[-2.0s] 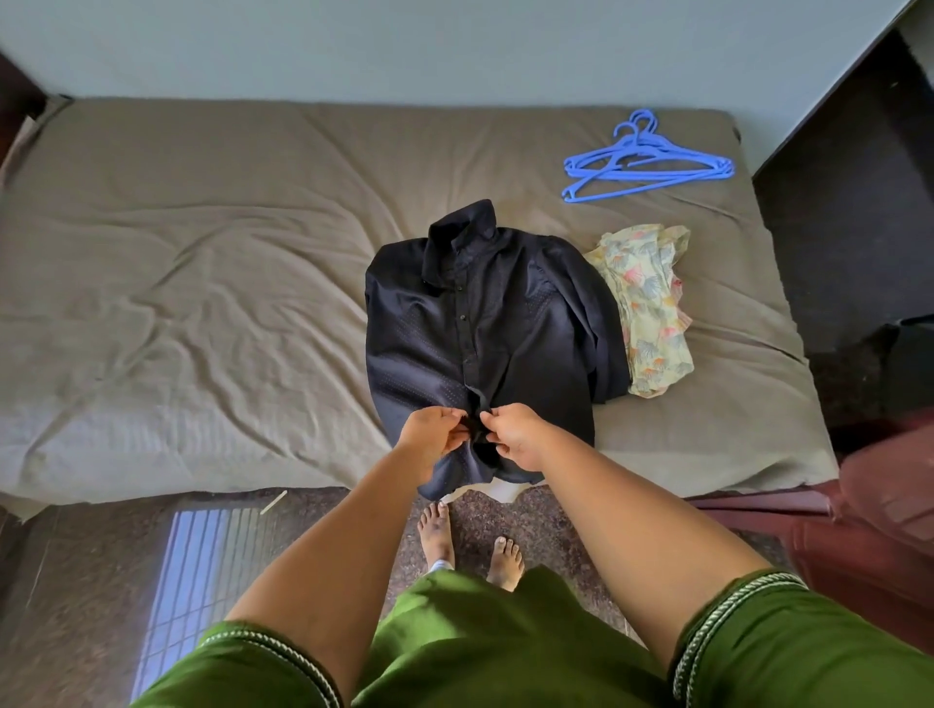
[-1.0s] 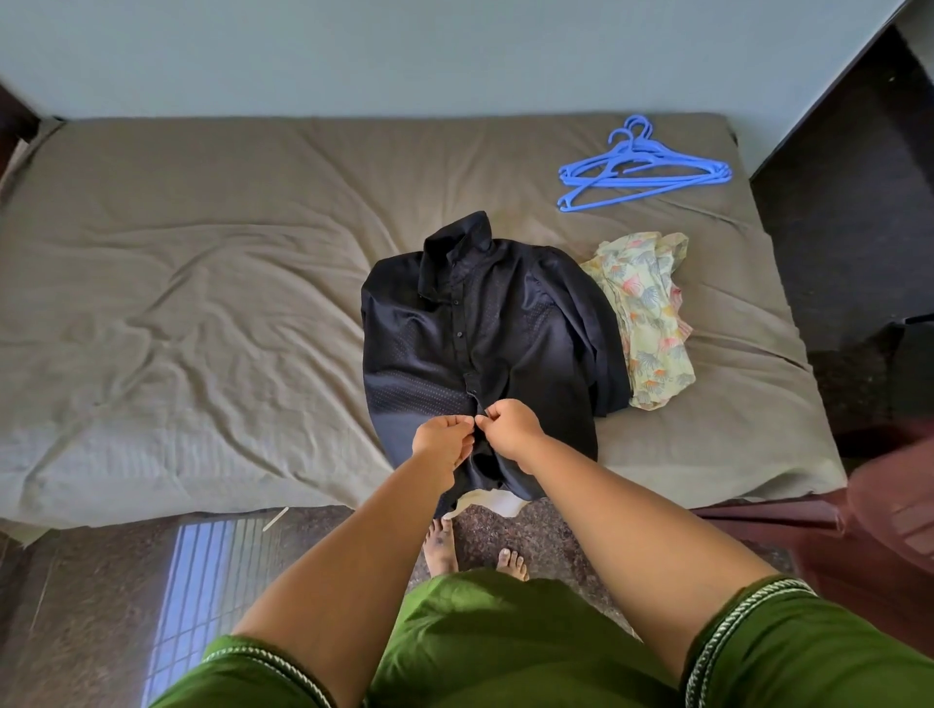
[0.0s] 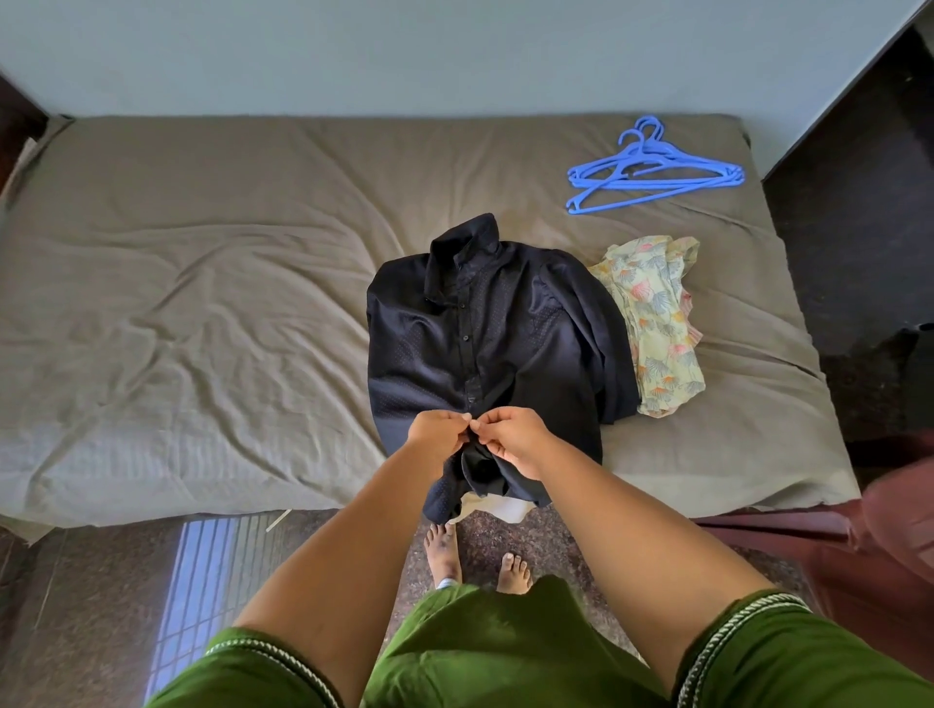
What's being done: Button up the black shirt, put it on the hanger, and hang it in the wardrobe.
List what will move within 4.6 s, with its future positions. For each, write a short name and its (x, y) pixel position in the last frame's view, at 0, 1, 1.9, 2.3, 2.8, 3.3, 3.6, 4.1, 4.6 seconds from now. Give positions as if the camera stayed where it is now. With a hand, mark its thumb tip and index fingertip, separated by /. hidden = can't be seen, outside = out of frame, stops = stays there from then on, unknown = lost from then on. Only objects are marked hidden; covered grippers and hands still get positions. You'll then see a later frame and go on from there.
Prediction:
black button-up shirt: (490, 355) (496, 364) (497, 380) (494, 377) (551, 391) (553, 401) (554, 405) (564, 405) (555, 400)
left hand: (468, 419)/(472, 423) (574, 381)/(560, 379) (556, 289)/(562, 277) (525, 294)/(532, 292) (621, 247)/(591, 285) (565, 286)/(576, 290) (559, 286)/(556, 291) (589, 277)/(595, 279) (595, 279)/(596, 281)
right hand: (470, 432)/(476, 432) (604, 416)/(604, 403) (575, 327)/(614, 339) (610, 301)/(612, 301) (606, 287)/(596, 269) (611, 299)/(625, 256) (614, 295)/(606, 279) (644, 290)/(611, 281) (641, 292)/(616, 277)

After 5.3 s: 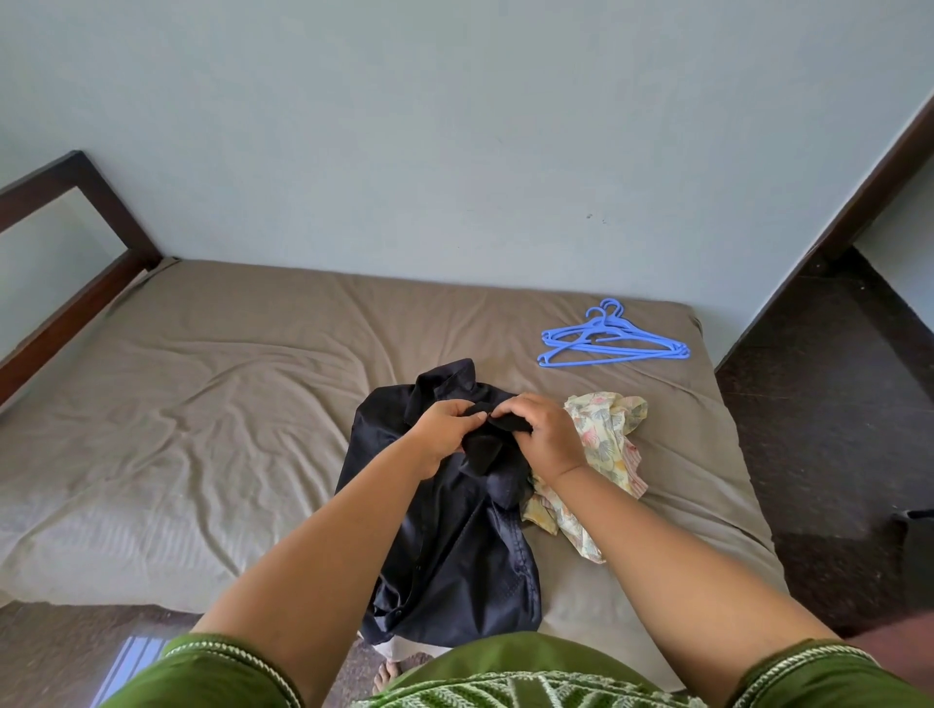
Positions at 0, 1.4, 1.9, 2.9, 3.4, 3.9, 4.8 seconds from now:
left hand: (484, 418)/(493, 420) (475, 419)/(471, 417) (472, 420)/(471, 420) (483, 399)/(495, 403) (493, 415)/(495, 415) (501, 418)/(506, 414) (527, 454)/(508, 418)
right hand: (519, 428)/(495, 414) (488, 415)/(491, 426) (490, 422)/(483, 414) (513, 407)/(507, 405) (492, 402)/(511, 429) (512, 420)/(505, 422) (512, 407)/(531, 420)

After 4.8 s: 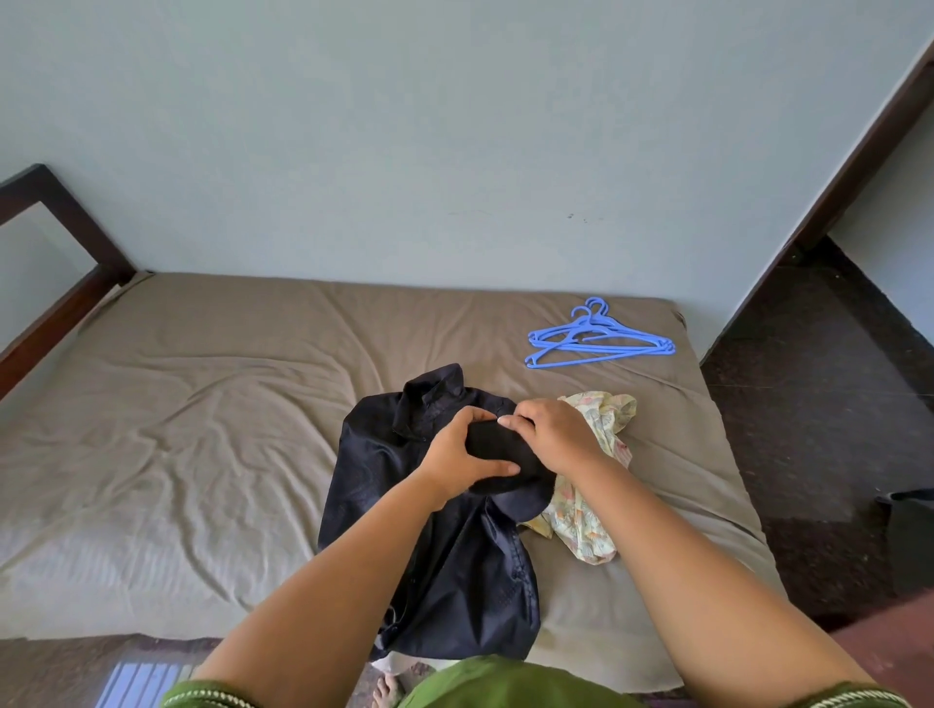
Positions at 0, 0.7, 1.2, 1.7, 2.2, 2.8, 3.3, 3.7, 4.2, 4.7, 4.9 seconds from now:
black button-up shirt: (452, 521) (429, 507) (398, 493) (382, 479) (406, 487) (379, 461) (356, 489) (354, 471) (347, 463) (342, 473) (337, 478)
left hand: (518, 463)/(497, 427) (408, 520)/(387, 507) (280, 610)/(255, 611) (286, 584)/(271, 588) (352, 557)/(331, 581) (304, 424)/(304, 444) (294, 391)/(301, 394) (325, 390)/(319, 358) (284, 332)/(305, 349) (274, 367)/(283, 355) (283, 367)/(285, 358)
right hand: (501, 416)/(521, 428) (499, 556)/(488, 513) (376, 581)/(361, 564) (329, 565)/(337, 566) (440, 520)/(443, 515) (317, 479)/(342, 476) (318, 388)/(331, 390) (342, 338)/(342, 346) (299, 360)/(302, 345) (296, 376)/(294, 369) (297, 371)/(295, 364)

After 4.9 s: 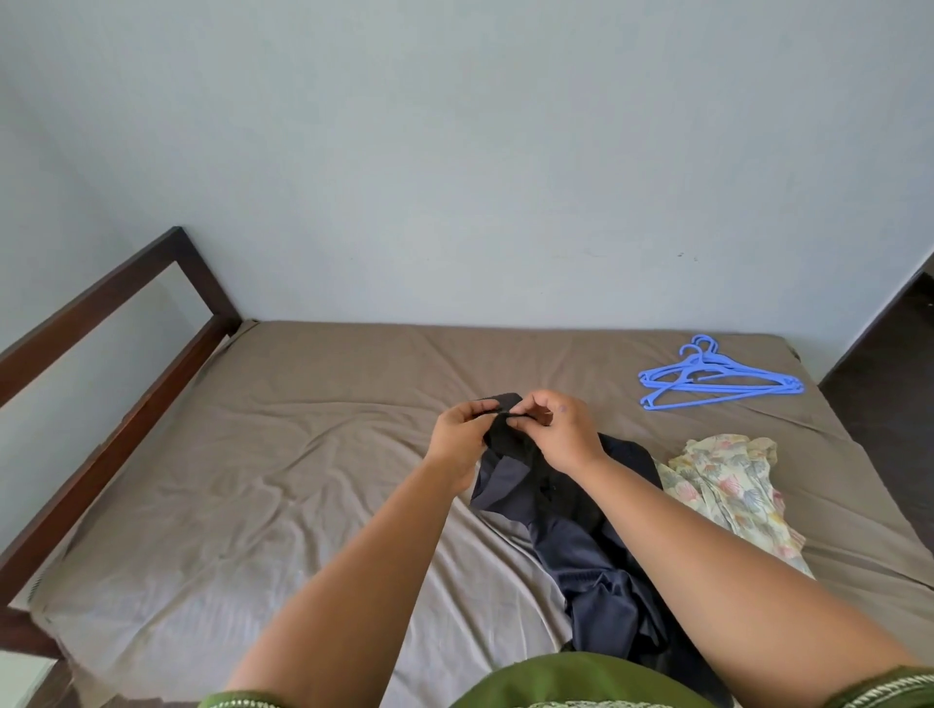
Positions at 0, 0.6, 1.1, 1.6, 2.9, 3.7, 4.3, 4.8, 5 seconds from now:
black button-up shirt: (581, 540) (598, 548) (598, 548) (596, 553) (597, 557) (592, 551) (590, 548) (598, 551) (599, 548)
left hand: (499, 420)/(500, 410) (504, 425)/(511, 428) (510, 433)/(516, 434) (513, 431)/(521, 439) (507, 430)/(522, 436) (508, 423)/(516, 429) (502, 431)/(514, 437) (519, 430)/(528, 446) (518, 434)/(528, 437)
right hand: (511, 424)/(512, 417) (515, 421)/(521, 417) (516, 431)/(517, 423) (518, 430)/(520, 421) (526, 427)/(517, 423) (520, 423)/(519, 421) (508, 430)/(517, 443) (519, 438)/(522, 442) (527, 429)/(522, 427)

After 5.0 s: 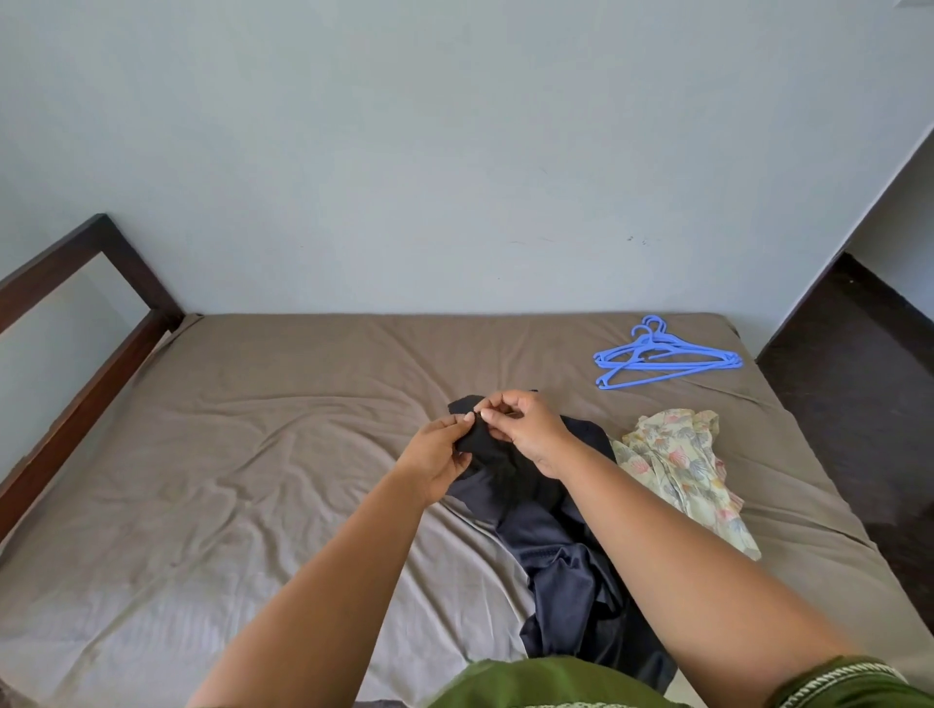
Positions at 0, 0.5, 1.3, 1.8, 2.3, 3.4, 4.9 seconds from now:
black button-up shirt: (555, 526) (564, 526) (556, 416) (556, 416) (556, 416) (542, 460) (589, 336)
blue plastic hanger: (661, 359) (661, 359) (661, 359) (654, 357) (576, 355) (533, 313) (570, 195)
left hand: (473, 421)/(483, 423) (502, 429)/(499, 406) (607, 407)/(591, 392) (578, 414)/(567, 397) (525, 376)/(533, 387) (493, 398)/(498, 407) (518, 101)/(527, 156)
right hand: (481, 415)/(476, 414) (521, 425)/(519, 416) (627, 400)/(625, 393) (623, 386)/(620, 377) (538, 391)/(533, 392) (559, 326)/(560, 321) (630, 195)/(647, 207)

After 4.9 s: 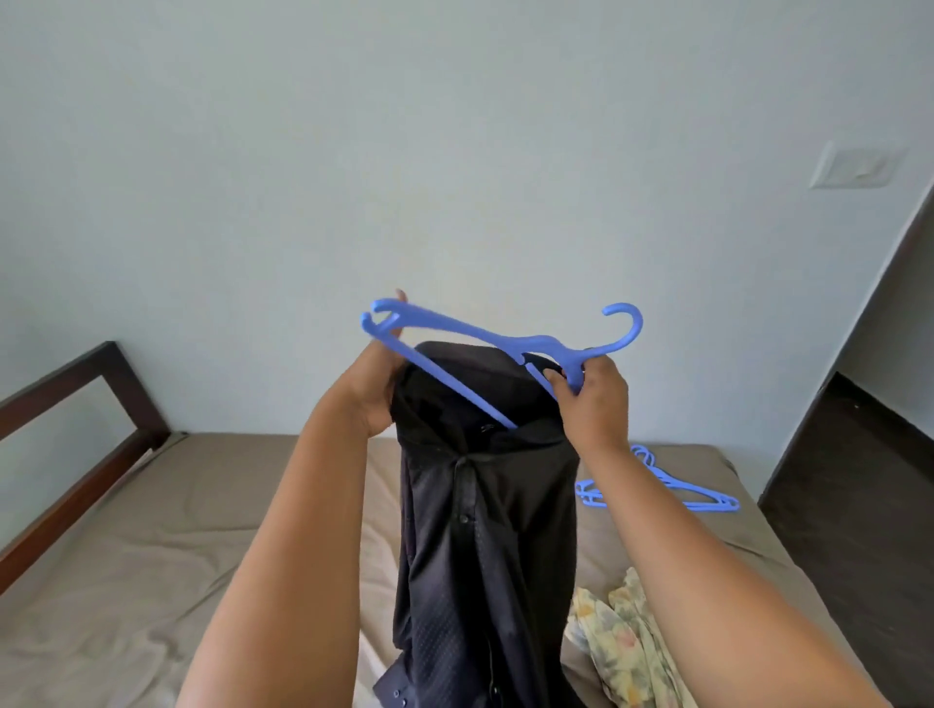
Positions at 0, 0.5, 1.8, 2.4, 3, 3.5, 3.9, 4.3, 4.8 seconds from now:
black button-up shirt: (486, 533) (470, 534) (482, 519) (500, 526) (478, 512) (465, 511) (469, 505) (466, 489) (461, 488)
blue plastic hanger: (496, 365) (504, 405) (522, 366) (531, 373) (481, 349) (468, 347) (466, 340) (449, 330) (463, 333)
left hand: (419, 302)/(447, 335) (434, 396)/(451, 366) (462, 422)/(440, 356) (451, 385)/(445, 380) (439, 412)/(433, 375) (436, 395)/(440, 385) (468, 428)/(454, 378) (466, 412)/(458, 387) (450, 413)/(445, 383)
right hand: (554, 367)/(572, 377) (536, 404)/(558, 393) (570, 271)/(569, 268) (574, 296)/(571, 274) (481, 447)/(519, 435) (472, 422)/(476, 432) (466, 423)/(466, 417) (470, 407)/(470, 410) (462, 413)/(462, 417)

